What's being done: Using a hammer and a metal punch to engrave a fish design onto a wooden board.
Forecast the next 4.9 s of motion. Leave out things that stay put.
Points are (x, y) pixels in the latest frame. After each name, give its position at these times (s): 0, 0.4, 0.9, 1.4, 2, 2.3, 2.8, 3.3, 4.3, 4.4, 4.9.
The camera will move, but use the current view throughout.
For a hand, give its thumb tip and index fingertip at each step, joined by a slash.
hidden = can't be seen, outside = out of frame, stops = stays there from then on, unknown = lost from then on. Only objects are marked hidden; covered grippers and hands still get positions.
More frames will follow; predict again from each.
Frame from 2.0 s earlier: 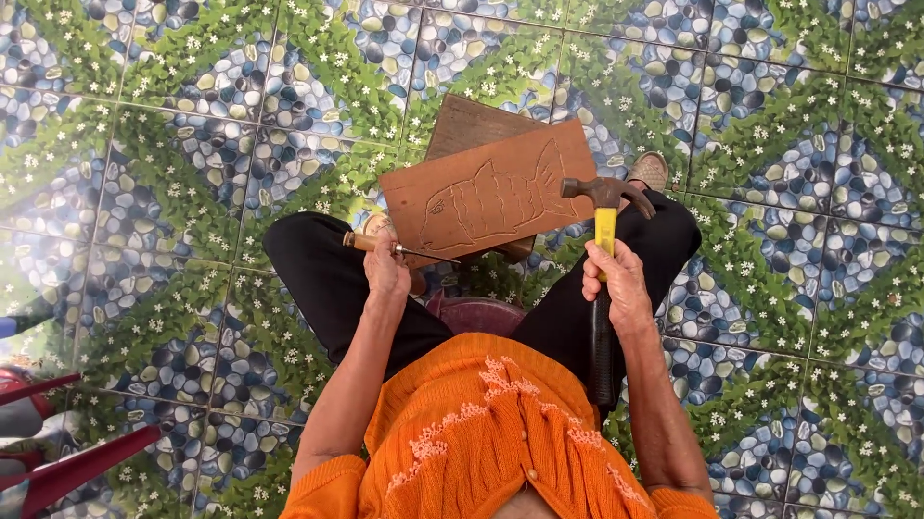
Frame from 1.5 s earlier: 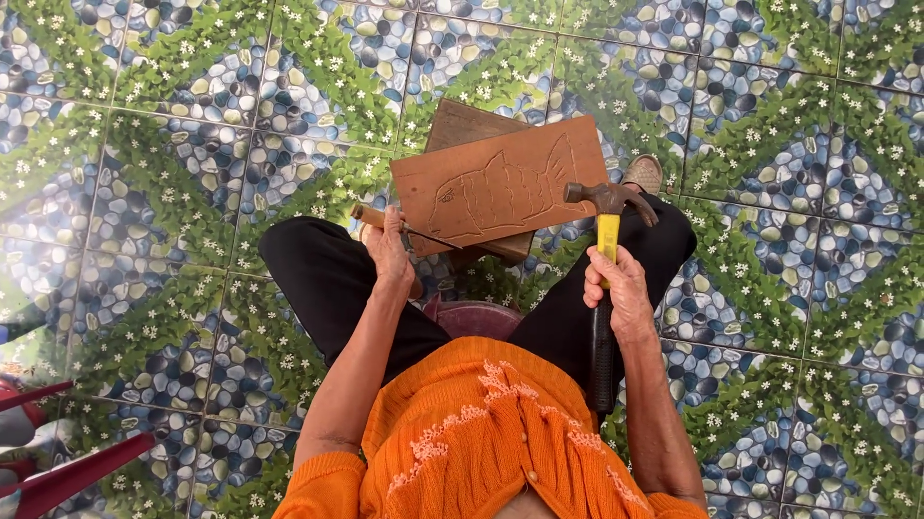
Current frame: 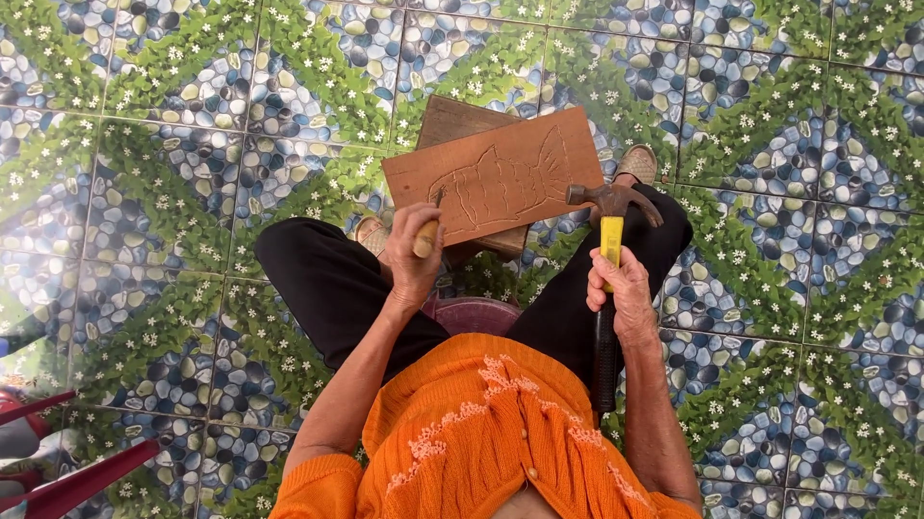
claw hammer with yellow and black handle: (611, 238) (611, 238) (609, 237) (610, 239) (563, 281) (560, 285) (564, 290) (556, 289) (571, 292) stops
metal punch with wooden handle: (429, 228) (474, 251) (485, 236) (487, 232) (484, 227) stops
left hand: (443, 223)/(439, 211) (477, 255)/(482, 241) (488, 244)/(493, 234) (493, 241)/(495, 235) (490, 236)/(493, 227) (490, 235)/(494, 225) (489, 234)/(494, 221) (489, 234)/(494, 221) (489, 236)/(496, 223) (492, 237)/(499, 224) (484, 240)/(495, 226)
right hand: (594, 256)/(592, 254) (595, 256)/(593, 253) (595, 256)/(592, 254) (591, 259)/(592, 256) (554, 298)/(564, 292) (555, 303)/(565, 294) (556, 312)/(572, 294) (549, 310)/(564, 293) (563, 311)/(573, 299) stops

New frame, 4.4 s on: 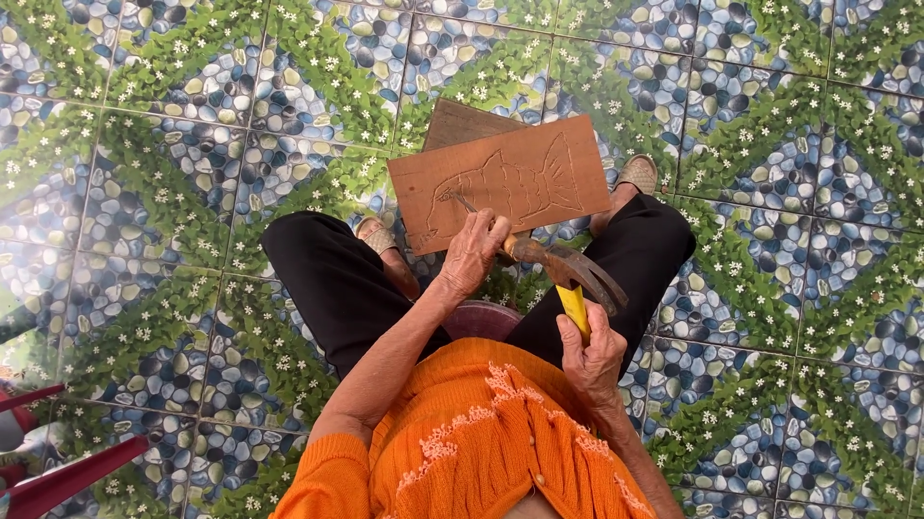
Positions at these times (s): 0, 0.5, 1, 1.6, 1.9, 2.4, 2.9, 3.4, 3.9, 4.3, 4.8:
right hand: (565, 317)/(575, 304) (559, 317)/(570, 303) (558, 318)/(569, 304) (550, 320)/(568, 305) (546, 319)/(565, 299) (551, 319)/(570, 300) (551, 320)/(568, 303) (552, 311)/(570, 294) stops

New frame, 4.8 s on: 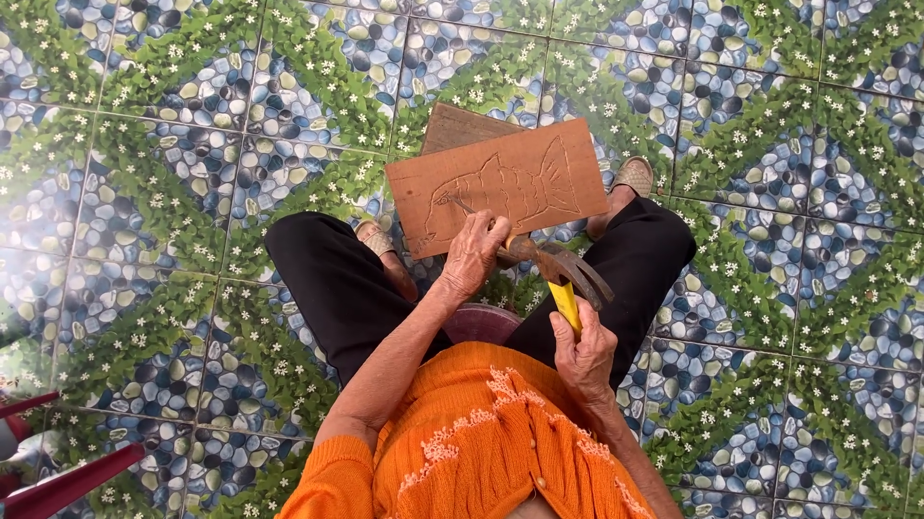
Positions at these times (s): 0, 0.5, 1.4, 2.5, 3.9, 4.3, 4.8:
claw hammer with yellow and black handle: (563, 296) (561, 303) (547, 299) (560, 297) (572, 299) (558, 258) (532, 220)
metal punch with wooden handle: (488, 228) (487, 225) (486, 225) (485, 228) (459, 228) (368, 223) (491, 264)
left hand: (490, 241)/(502, 230) (499, 233)/(498, 232) (492, 234)/(497, 229) (495, 238)/(500, 237) (464, 226)/(470, 216) (386, 208)/(391, 212) (498, 271)/(516, 260)
right hand: (556, 316)/(570, 300) (553, 322)/(570, 303) (543, 316)/(559, 298) (554, 310)/(564, 297) (559, 314)/(562, 304) (558, 257)/(546, 275) (524, 214)/(530, 203)

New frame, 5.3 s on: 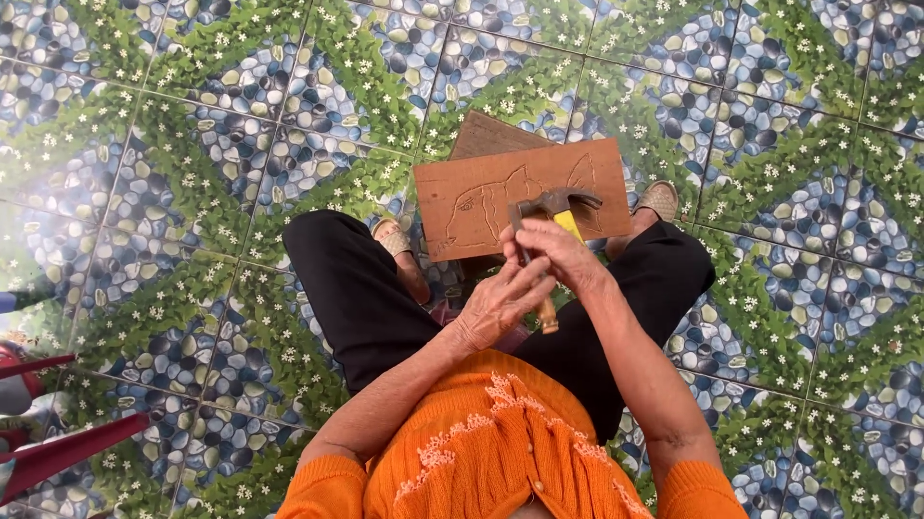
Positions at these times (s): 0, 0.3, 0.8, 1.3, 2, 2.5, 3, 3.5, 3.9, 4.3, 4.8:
metal punch with wooden handle: (536, 288) (527, 194) (537, 217) (536, 215) (535, 207) (536, 206) (529, 209) stops
left hand: (531, 289)/(554, 280) (489, 266)/(485, 238) (491, 252)/(480, 213) (490, 244)/(475, 204) (493, 250)/(484, 217) stops
right hand: (515, 235)/(505, 236) (517, 198)/(510, 187) (491, 198)/(489, 200) (493, 198)/(492, 201) (484, 193)/(481, 182) (483, 202)/(487, 205) (483, 207)/(484, 205) (482, 216)/(479, 206) (483, 214)/(481, 205) (483, 216)/(480, 207) (484, 207)/(481, 203)

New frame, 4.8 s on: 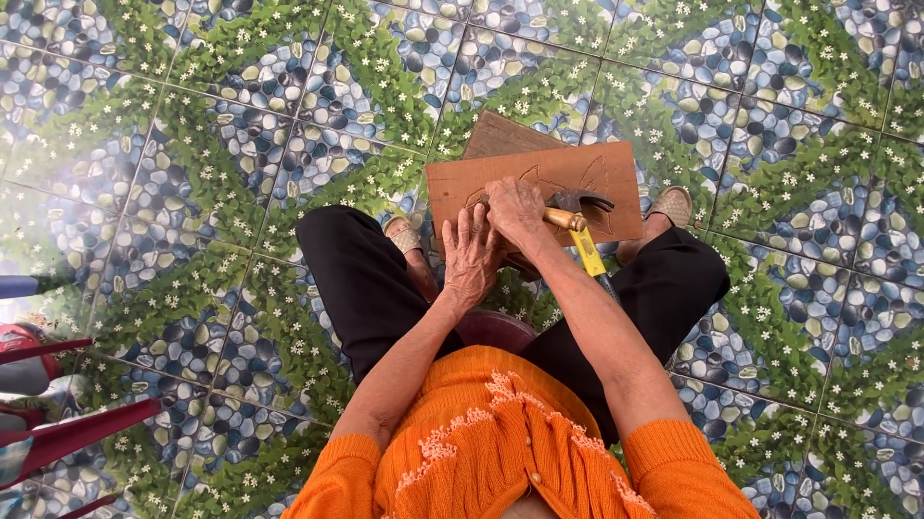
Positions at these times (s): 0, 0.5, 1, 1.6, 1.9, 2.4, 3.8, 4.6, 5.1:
metal punch with wooden handle: (540, 212) (544, 214) (547, 215) (543, 217) (541, 216) (537, 231) (534, 243) (539, 241) (551, 232)

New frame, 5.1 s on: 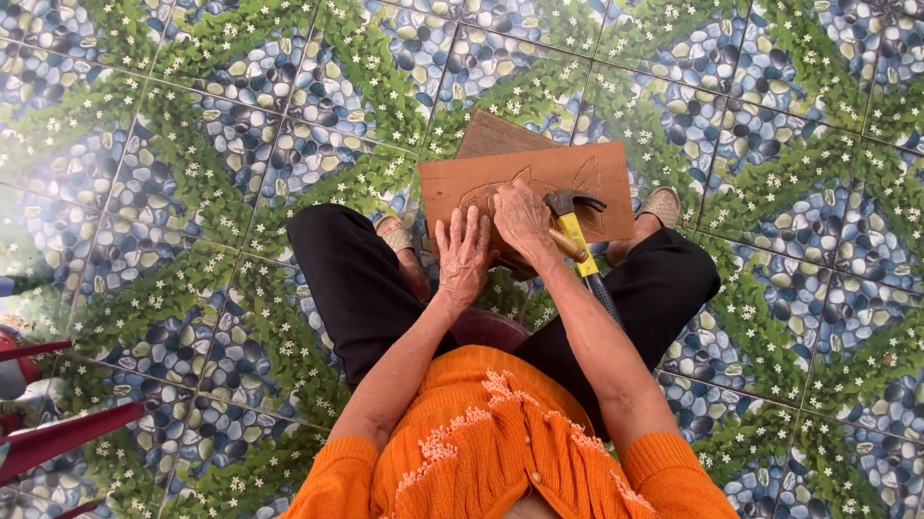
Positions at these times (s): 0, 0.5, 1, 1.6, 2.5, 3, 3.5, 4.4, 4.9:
right hand: (497, 194)/(501, 204) (494, 205)/(484, 200) (487, 203)/(487, 207) (487, 209)/(488, 210) (487, 208)/(488, 210) (488, 208)/(490, 208) (490, 215)/(492, 216) (488, 204)/(487, 204) (483, 212)/(487, 209)

